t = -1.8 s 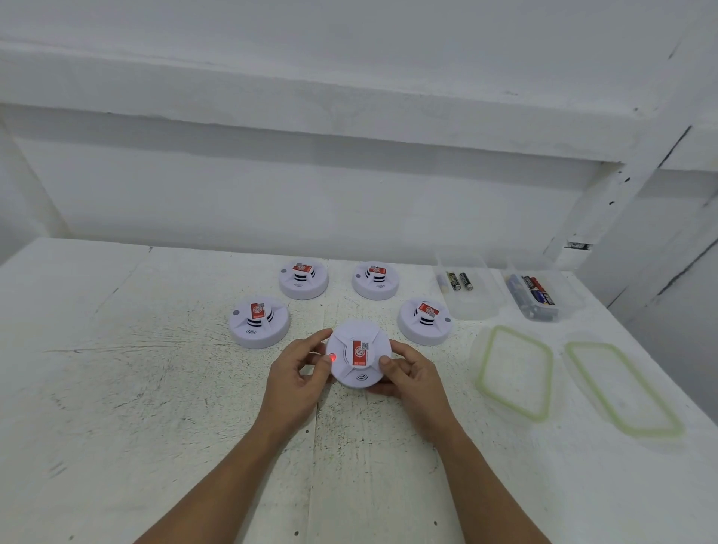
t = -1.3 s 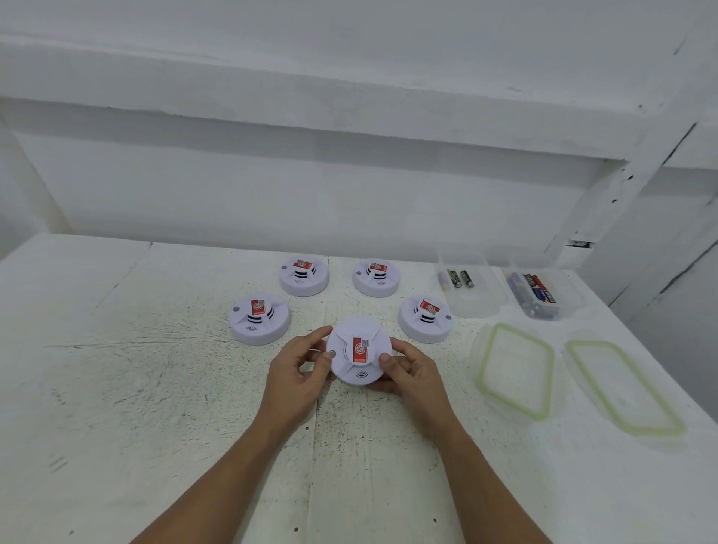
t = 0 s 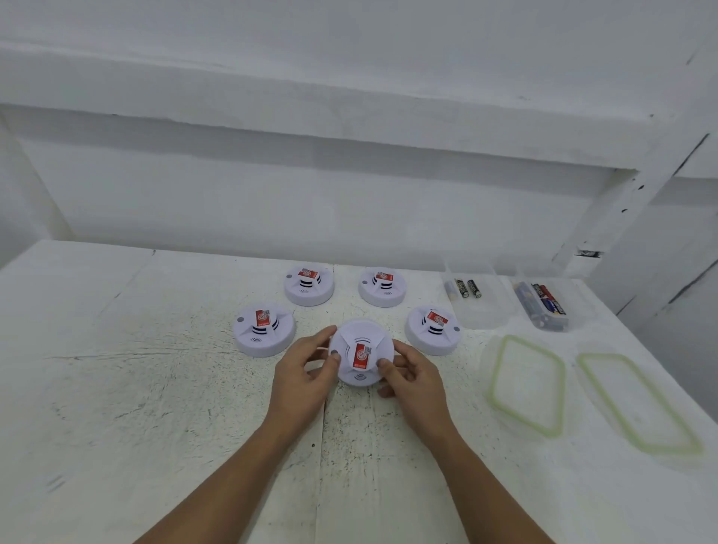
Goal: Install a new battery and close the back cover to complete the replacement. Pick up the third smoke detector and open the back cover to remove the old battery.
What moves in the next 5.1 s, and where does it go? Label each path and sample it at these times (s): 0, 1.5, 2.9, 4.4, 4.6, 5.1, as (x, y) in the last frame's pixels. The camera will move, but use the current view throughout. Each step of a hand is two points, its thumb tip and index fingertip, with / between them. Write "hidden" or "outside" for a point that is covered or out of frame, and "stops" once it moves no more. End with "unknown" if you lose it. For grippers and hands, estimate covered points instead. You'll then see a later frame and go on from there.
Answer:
white round smoke detector: (361, 353) (356, 331) stops
white round smoke detector: (264, 329) (265, 326) (397, 396) (399, 409) stops
white plastic back cover: hidden hidden (397, 385) (401, 403) stops
left hand: (336, 352)/(334, 325) (251, 329)/(237, 310) (379, 414)/(375, 384) (419, 460)/(407, 373) stops
right hand: (380, 356)/(382, 338) (291, 329)/(299, 317) (412, 388)/(421, 394) (417, 416)/(401, 403) (416, 414)/(400, 401) (417, 417)/(408, 412)

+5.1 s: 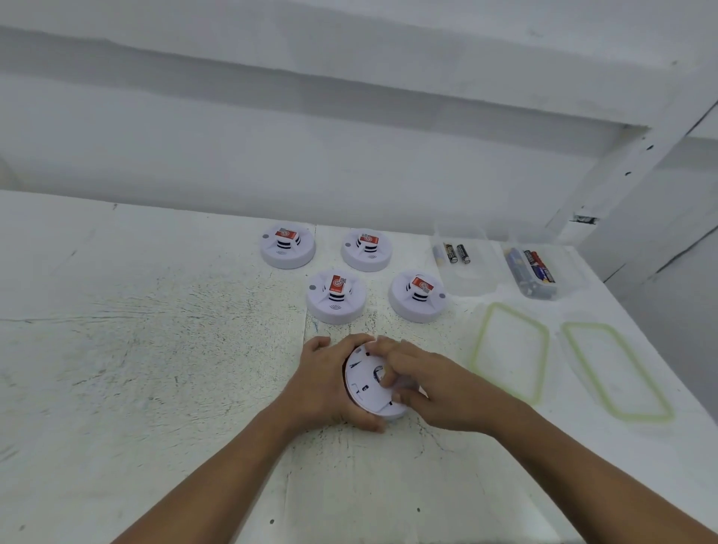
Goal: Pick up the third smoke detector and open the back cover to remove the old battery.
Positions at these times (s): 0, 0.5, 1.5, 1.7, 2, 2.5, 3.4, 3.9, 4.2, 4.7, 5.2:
white round smoke detector: (377, 382) (378, 383) (377, 380) (377, 379) (375, 379) (372, 381) (380, 366) stops
white plastic back cover: (380, 376) (383, 376) (428, 365) (427, 365) (434, 370) (446, 378) stops
blue and yellow AA battery: hidden hidden (369, 380) (369, 379) (369, 379) (367, 376) (456, 242) (459, 246) (460, 249) stops
black AA battery: hidden hidden (359, 387) (359, 386) (358, 385) (359, 383) (363, 375) stops
left hand: (390, 433)/(383, 341) (392, 434)/(379, 343) (390, 427)/(378, 349) (390, 427)/(377, 345) (391, 429)/(377, 346) (392, 426)/(377, 355) (394, 414)/(380, 342) (401, 414)/(373, 335) (399, 412)/(369, 333) (400, 410)/(378, 336) (395, 415)/(371, 326)
right hand: (395, 386)/(387, 381) (391, 394)/(387, 374) (418, 396)/(428, 380) (426, 376)/(432, 368) (395, 350)/(387, 348) (365, 363)/(361, 362) (457, 241)/(460, 229) (474, 244)/(467, 248) (473, 245)/(472, 246) (435, 285)/(429, 284) (375, 373)/(358, 366)

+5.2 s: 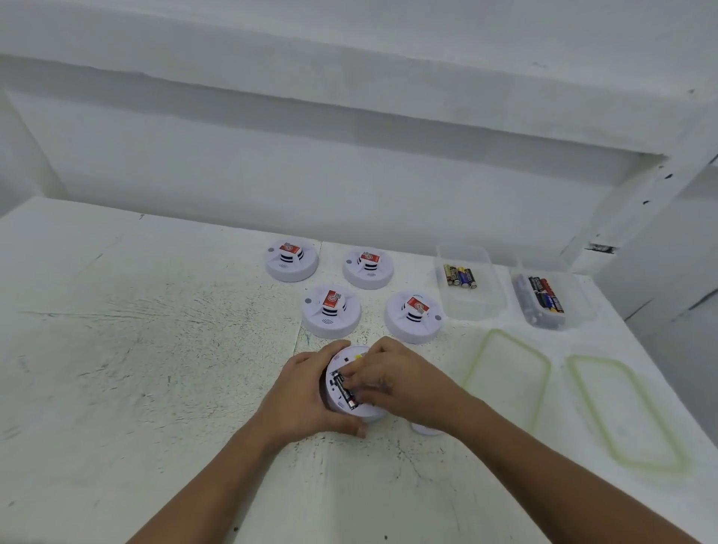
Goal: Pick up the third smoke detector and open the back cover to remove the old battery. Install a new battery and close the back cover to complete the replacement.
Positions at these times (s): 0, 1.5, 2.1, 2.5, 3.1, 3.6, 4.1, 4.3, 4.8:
white round smoke detector: (359, 384) (360, 384) (363, 379) (364, 378) (367, 378) (441, 358) (484, 356) (491, 355) (507, 351)
black AA battery: (343, 389) (364, 356) hidden hidden (447, 289) stops
left hand: (369, 436)/(357, 343) (367, 433)/(351, 354) (371, 430)/(352, 348) (373, 428)/(351, 345) (383, 422)/(374, 352) (456, 406)/(446, 328) (492, 405)/(478, 327) (501, 404)/(485, 326) (523, 400)/(500, 322)
right hand: (354, 391)/(339, 383) (377, 360)/(366, 353) (466, 288)/(470, 281) (458, 289)/(458, 286) (469, 268)/(460, 274) (561, 275)/(545, 268) (537, 280)/(537, 288) (531, 283)/(530, 287) (531, 282)/(535, 270)

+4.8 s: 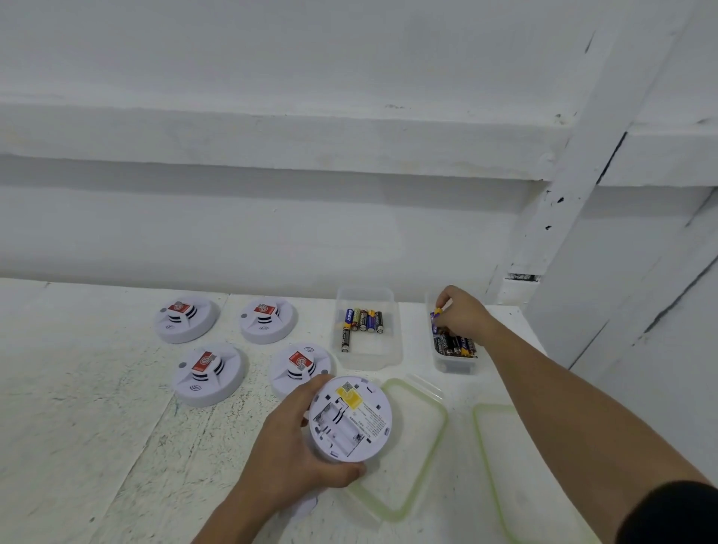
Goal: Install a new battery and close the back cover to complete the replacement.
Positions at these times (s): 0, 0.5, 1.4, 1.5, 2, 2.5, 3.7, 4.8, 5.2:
white round smoke detector: (350, 418) (355, 423) (349, 433) (350, 433) (353, 435) (354, 415) (339, 400) (354, 419) (351, 421)
blue and yellow AA battery: (435, 319) (400, 346) (338, 448) (338, 448) (337, 451) (343, 430) (324, 413) (337, 431) (337, 435)
blue and yellow AA battery: hidden hidden hidden hidden hidden hidden hidden (352, 389) (346, 423)
left hand: (363, 479)/(343, 383) (372, 483)/(358, 390) (367, 487)/(344, 396) (367, 486)/(342, 394) (368, 486)/(344, 397) (372, 461)/(345, 378) (350, 448)/(328, 366) (370, 471)/(344, 381) (368, 472)/(341, 381)
right hand: (438, 322)/(439, 309) (401, 349)/(404, 338) (355, 456)/(340, 443) (354, 456)/(340, 447) (355, 464)/(338, 455) (365, 441)/(346, 428) (441, 324)/(444, 330) (345, 377)/(350, 363) (329, 411)/(330, 397)

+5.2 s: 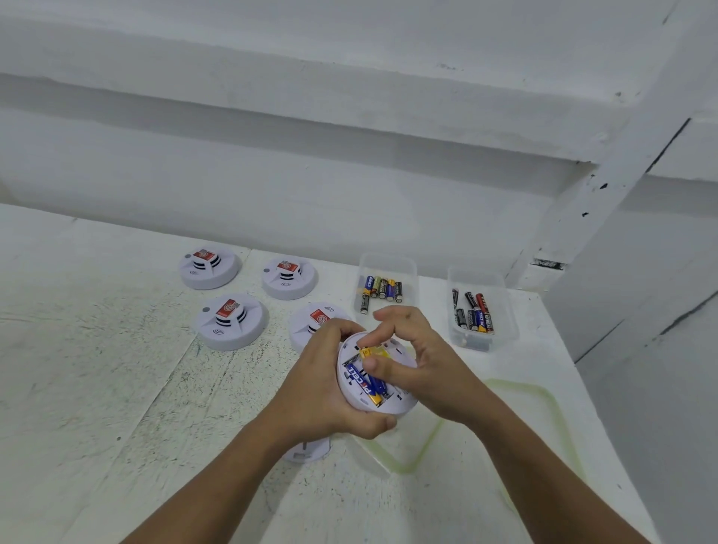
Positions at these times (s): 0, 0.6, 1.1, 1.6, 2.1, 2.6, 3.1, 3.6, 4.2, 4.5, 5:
white round smoke detector: (377, 375) (377, 372) (381, 370) (376, 367) (277, 384) (198, 400) (195, 402) (188, 403) (172, 403) (163, 403) (172, 405)
white plastic back cover: (307, 450) (307, 450) (307, 450) (307, 450) (307, 450) (299, 410) (296, 425) (280, 398) (209, 399) stops
blue and yellow AA battery: (362, 386) (362, 382) (366, 380) (360, 377) (259, 397) (179, 410) (175, 409) (168, 410) hidden hidden hidden
blue and yellow AA battery: (375, 374) (376, 374) (377, 374) (370, 372) (270, 390) (190, 404) (187, 404) (180, 405) hidden hidden hidden
left hand: (391, 421)/(369, 336) (391, 417)/(367, 338) (392, 421)/(369, 338) (388, 414)/(363, 334) (287, 433)/(269, 358) (189, 447)/(203, 373) (181, 451)/(208, 369) (169, 456)/(207, 365) (164, 457)/(192, 370) (144, 459)/(185, 368) (161, 459)/(192, 371)
right hand: (358, 361)/(361, 348) (363, 353)/(367, 350) (363, 364)/(367, 328) (358, 360)/(356, 330) (298, 394)/(303, 346) (270, 438)/(286, 440) (271, 454)/(282, 460) (256, 402)/(255, 408) (192, 417)/(191, 403) (194, 417)/(196, 398) (206, 414)/(198, 405)

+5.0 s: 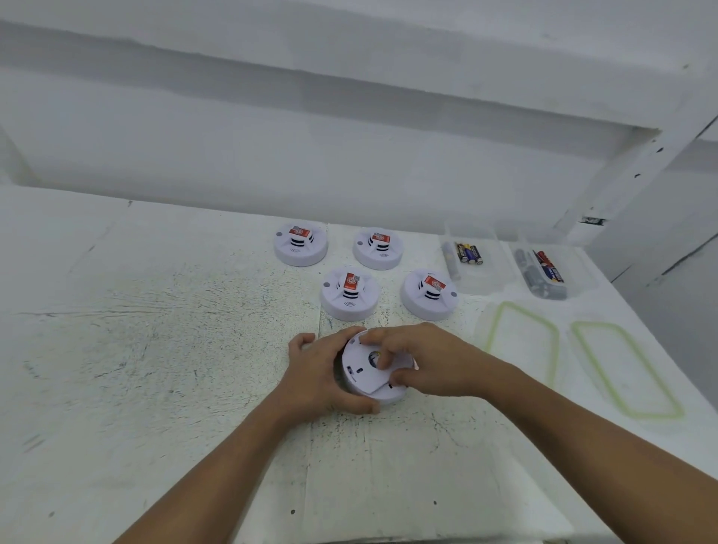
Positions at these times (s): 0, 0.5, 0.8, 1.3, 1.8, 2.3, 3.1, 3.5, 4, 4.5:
white round smoke detector: (376, 368) (374, 368) (375, 367) (374, 367) (373, 367) (377, 367) (379, 343) stops
left hand: (387, 413)/(381, 338) (385, 413)/(376, 330) (386, 414)/(379, 335) (389, 417)/(381, 335) (391, 416)/(377, 333) (382, 408)/(366, 326) (353, 350)/(348, 359) (348, 350)/(336, 361) stops
right hand: (393, 374)/(381, 367) (390, 380)/(384, 371) (381, 380)/(375, 366) (378, 383)/(356, 339) (372, 383)/(360, 337) (413, 392)/(377, 339) (402, 338)/(383, 337) (401, 341)/(382, 341) stops

